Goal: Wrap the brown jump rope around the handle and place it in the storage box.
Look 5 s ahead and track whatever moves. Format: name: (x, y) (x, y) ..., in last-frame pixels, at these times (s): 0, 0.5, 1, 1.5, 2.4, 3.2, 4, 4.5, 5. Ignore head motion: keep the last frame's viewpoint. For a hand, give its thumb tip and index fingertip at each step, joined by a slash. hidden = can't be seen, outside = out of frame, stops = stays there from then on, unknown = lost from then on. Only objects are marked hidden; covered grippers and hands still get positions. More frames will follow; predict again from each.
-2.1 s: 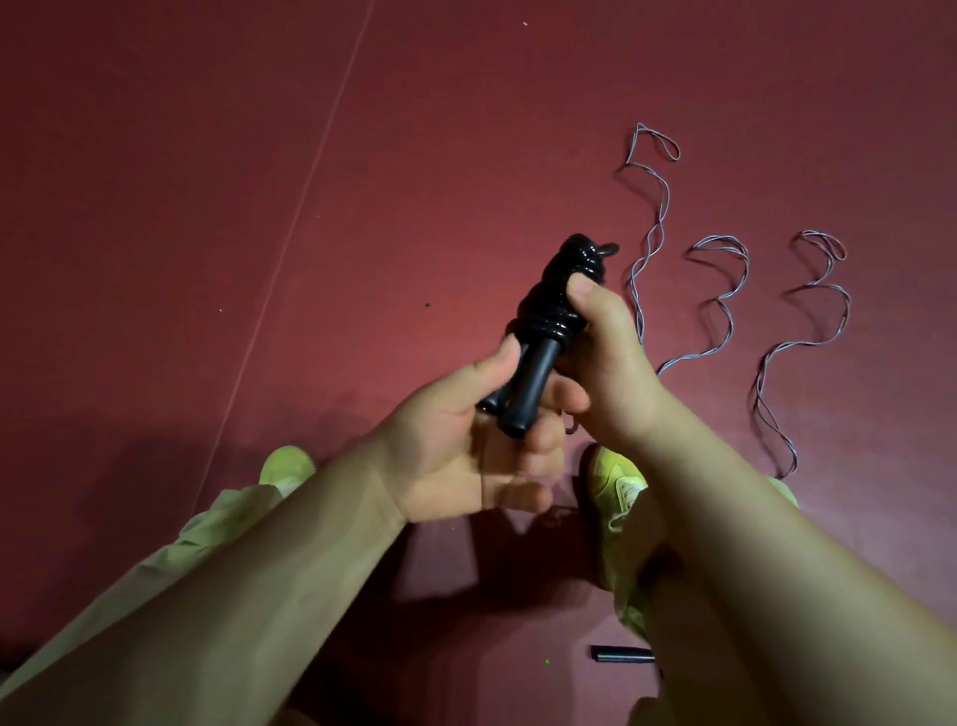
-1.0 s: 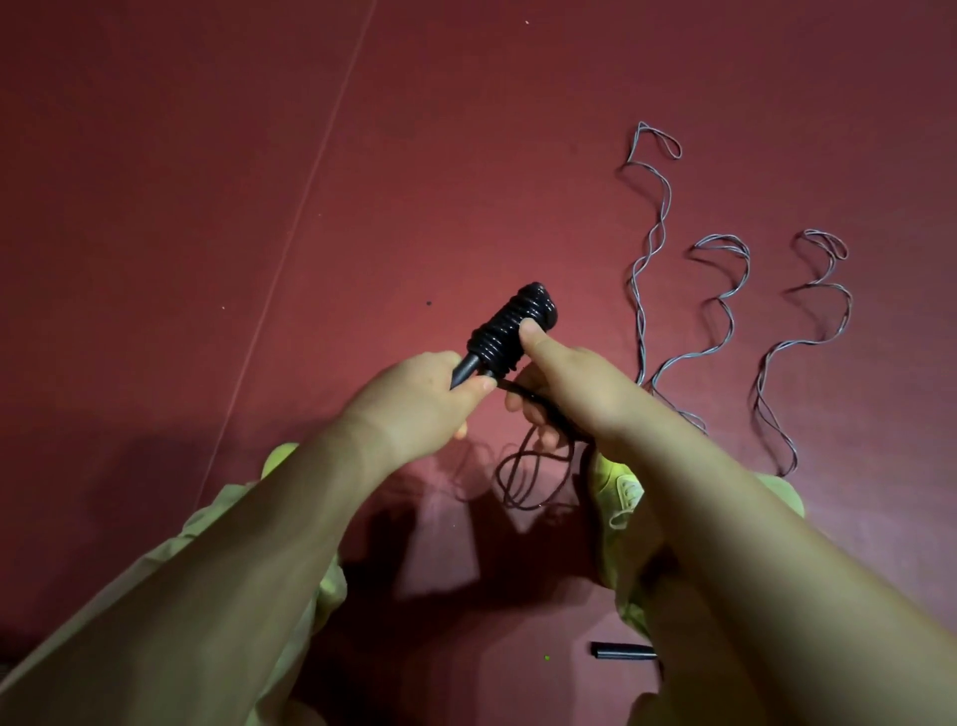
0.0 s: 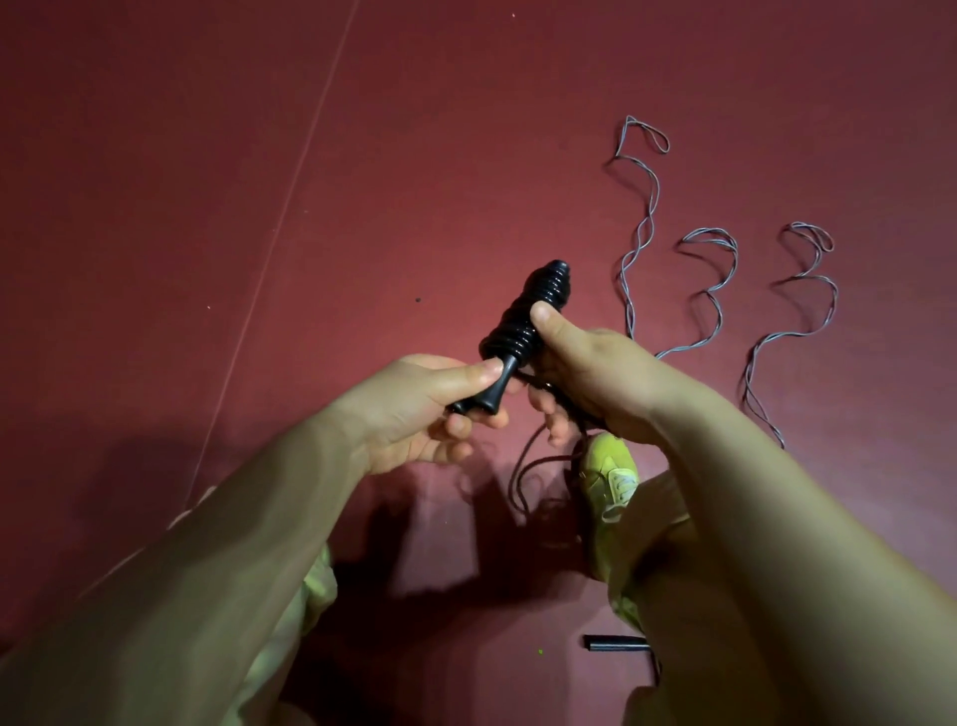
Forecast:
dark brown jump rope: (517, 332) (504, 341) (533, 335) (512, 343) (518, 329) (524, 349) (509, 360) (519, 348) (519, 348)
left hand: (510, 367)/(517, 391) (481, 375)/(456, 393) (516, 341)/(523, 401) (517, 378)/(507, 404) (485, 320)/(535, 420) (508, 368)/(494, 402) (494, 393)/(448, 398) (502, 379)/(452, 373) (499, 363)/(500, 402)
right hand: (521, 303)/(507, 388) (506, 315)/(513, 402) (528, 302)/(530, 363) (521, 303)/(507, 387) (509, 297)/(508, 364) (514, 303)/(510, 400) (509, 344)/(527, 409) (509, 317)/(517, 399) (507, 343)/(501, 369)

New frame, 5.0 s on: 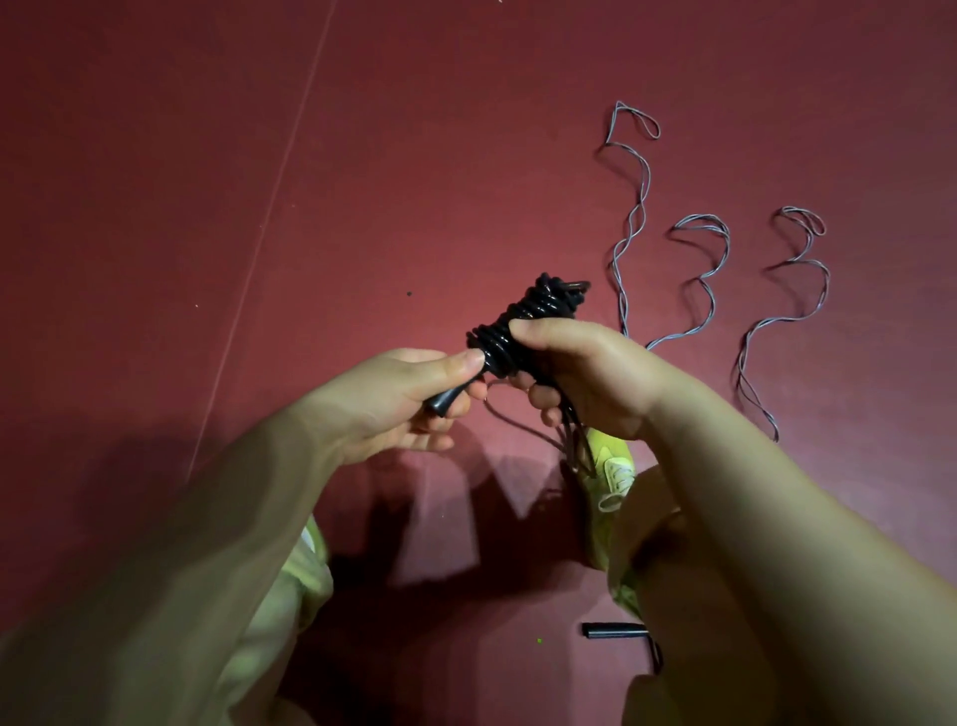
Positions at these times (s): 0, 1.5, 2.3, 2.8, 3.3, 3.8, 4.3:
dark brown jump rope: (507, 338) (500, 342) (502, 344) (496, 339) (483, 357) (486, 358) (492, 366)
left hand: (487, 354)/(490, 394) (476, 330)/(487, 410) (501, 366)/(454, 397) (463, 317)/(502, 409) (456, 331)/(478, 416) (473, 347)/(456, 408) (484, 343)/(503, 433)
right hand: (495, 333)/(490, 360) (498, 321)/(504, 390) (492, 325)/(501, 383) (506, 340)/(494, 389) (488, 344)/(502, 406) (490, 333)/(495, 402) (505, 342)/(513, 370)

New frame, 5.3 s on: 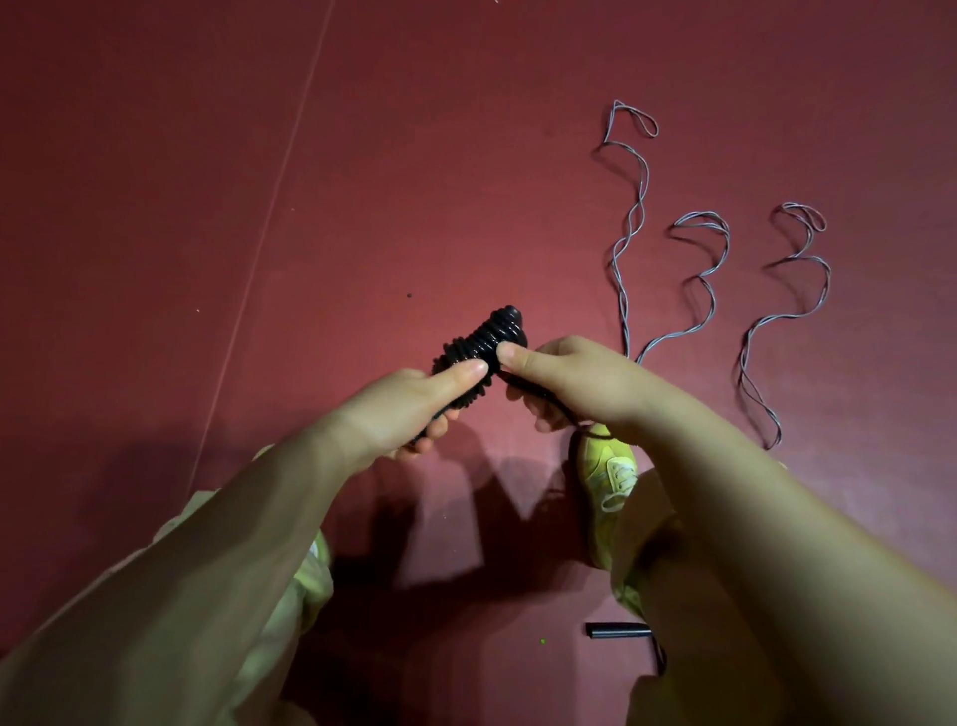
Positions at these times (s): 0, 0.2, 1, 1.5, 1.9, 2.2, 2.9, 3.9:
dark brown jump rope: (471, 364) (478, 366) (496, 402) (471, 376) (454, 353) (454, 363) (480, 384) (475, 401)
left hand: (490, 358)/(462, 411) (502, 391)/(455, 399) (489, 421)/(487, 404) (478, 385)/(479, 338) (455, 348)/(458, 326) (470, 367)/(466, 370) (483, 342)/(517, 369) (508, 392)/(491, 323)
right hand: (493, 341)/(508, 394) (498, 318)/(497, 388) (510, 393)/(526, 405) (499, 380)/(502, 392) (517, 346)/(528, 335) (519, 347)/(514, 331) (519, 314)/(526, 304) (489, 357)/(497, 348)

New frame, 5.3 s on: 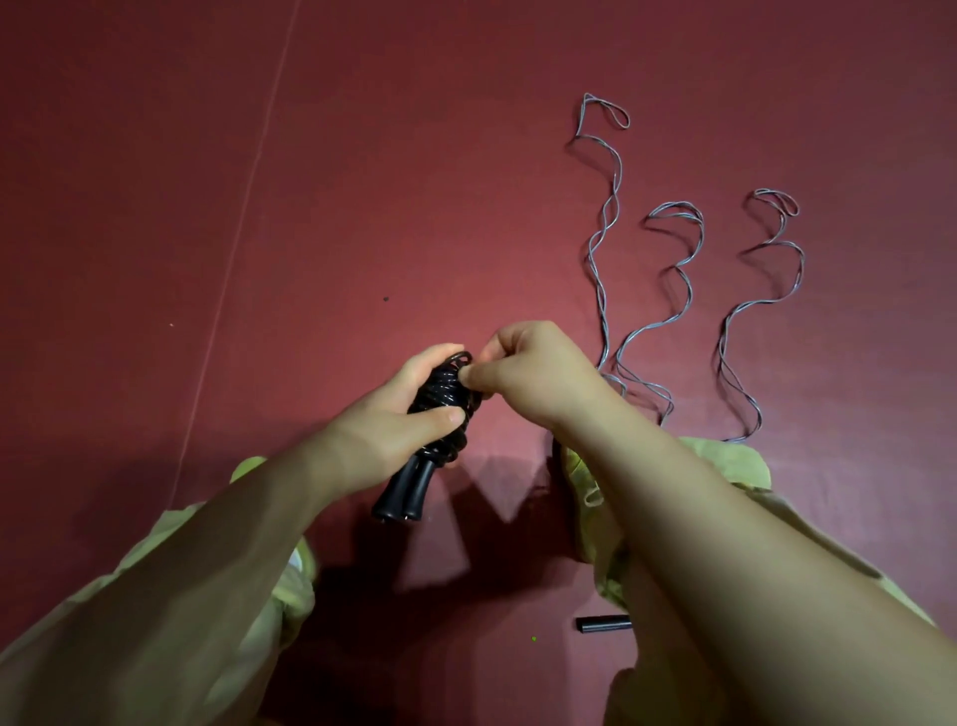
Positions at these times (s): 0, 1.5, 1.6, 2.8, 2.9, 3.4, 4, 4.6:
dark brown jump rope: (438, 415) (427, 437) (426, 441) (447, 432) (483, 441) outside outside outside
left hand: (463, 409)/(467, 340) (454, 442)/(469, 379) (454, 443)/(469, 381) (481, 427)/(500, 371) (508, 431)/(527, 364) outside outside (944, 712)/(860, 677)
right hand: (460, 372)/(478, 377) (471, 388)/(500, 388) (468, 391)/(496, 391) (503, 367)/(519, 369) (528, 359)/(543, 369) outside outside outside

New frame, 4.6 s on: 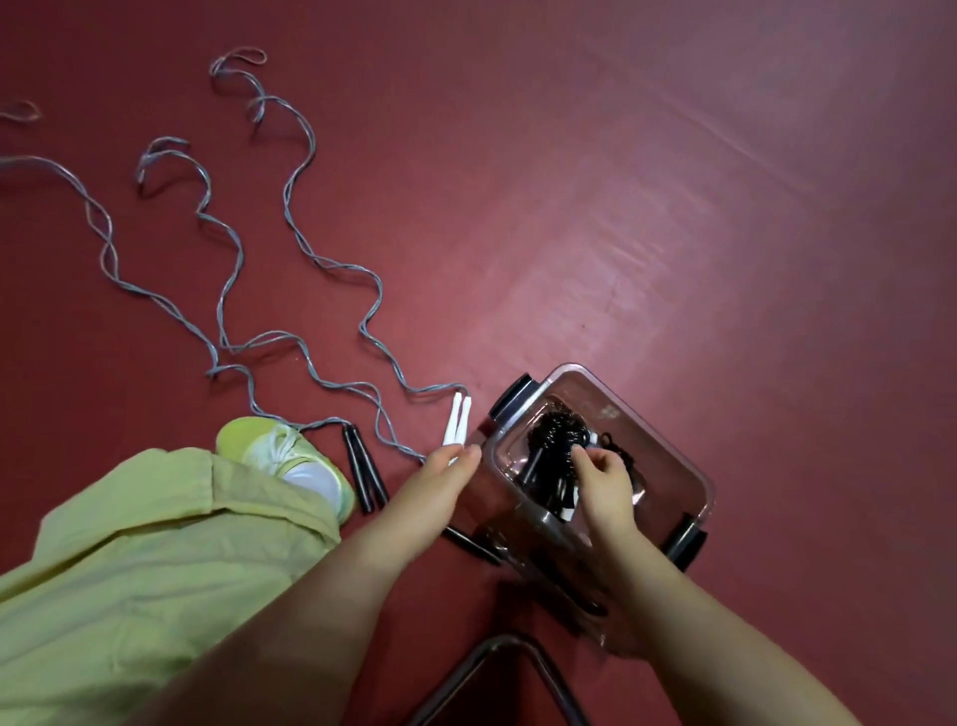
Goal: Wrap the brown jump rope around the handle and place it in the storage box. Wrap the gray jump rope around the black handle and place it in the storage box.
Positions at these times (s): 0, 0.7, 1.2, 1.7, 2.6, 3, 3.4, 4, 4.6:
dark brown jump rope: (550, 452) (495, 448) (495, 448) hidden hidden hidden hidden hidden hidden
gray jump rope with black handles: (179, 317) (387, 460) (386, 457) (234, 334) (107, 634) (32, 610) outside (98, 600) (56, 605)
left hand: (484, 440)/(473, 447) (259, 367)/(266, 370) (218, 377)/(238, 398) outside outside unknown
right hand: (570, 446)/(571, 454) (344, 444)/(370, 460) (333, 439)/(328, 447) outside outside outside outside outside unknown

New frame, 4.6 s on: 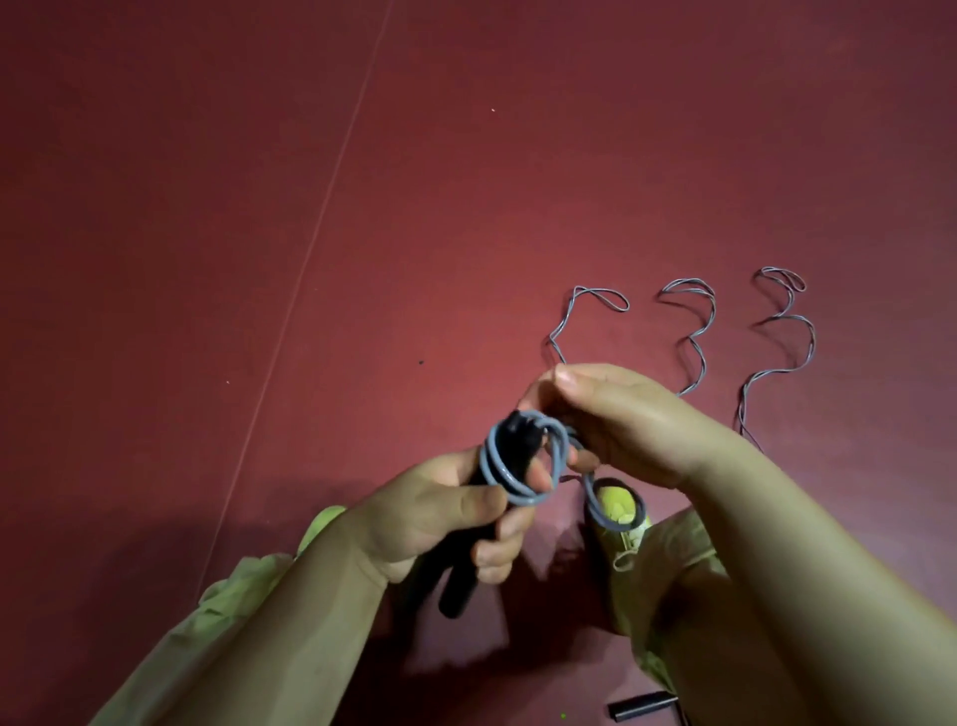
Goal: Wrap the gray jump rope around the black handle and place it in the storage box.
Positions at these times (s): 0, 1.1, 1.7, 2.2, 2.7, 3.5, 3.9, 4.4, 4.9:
gray jump rope with black handles: (493, 497) (425, 464) (433, 467) (521, 560) (449, 468) (479, 435) (506, 444) (486, 436) (474, 421)
left hand: (527, 496)/(564, 484) (458, 416)/(461, 429) (469, 426)/(471, 438) (570, 557)/(553, 564) (487, 422)/(492, 431) (499, 467)/(453, 469) (488, 413)/(559, 495) (468, 409)/(499, 472) (485, 441)/(458, 447)
right hand: (534, 377)/(520, 429) (503, 432)/(507, 442) (524, 425)/(524, 462) (514, 482)/(534, 470) (489, 404)/(525, 446) (492, 386)/(508, 445) (528, 378)/(522, 417) (511, 387)/(513, 428) (504, 380)/(497, 447)

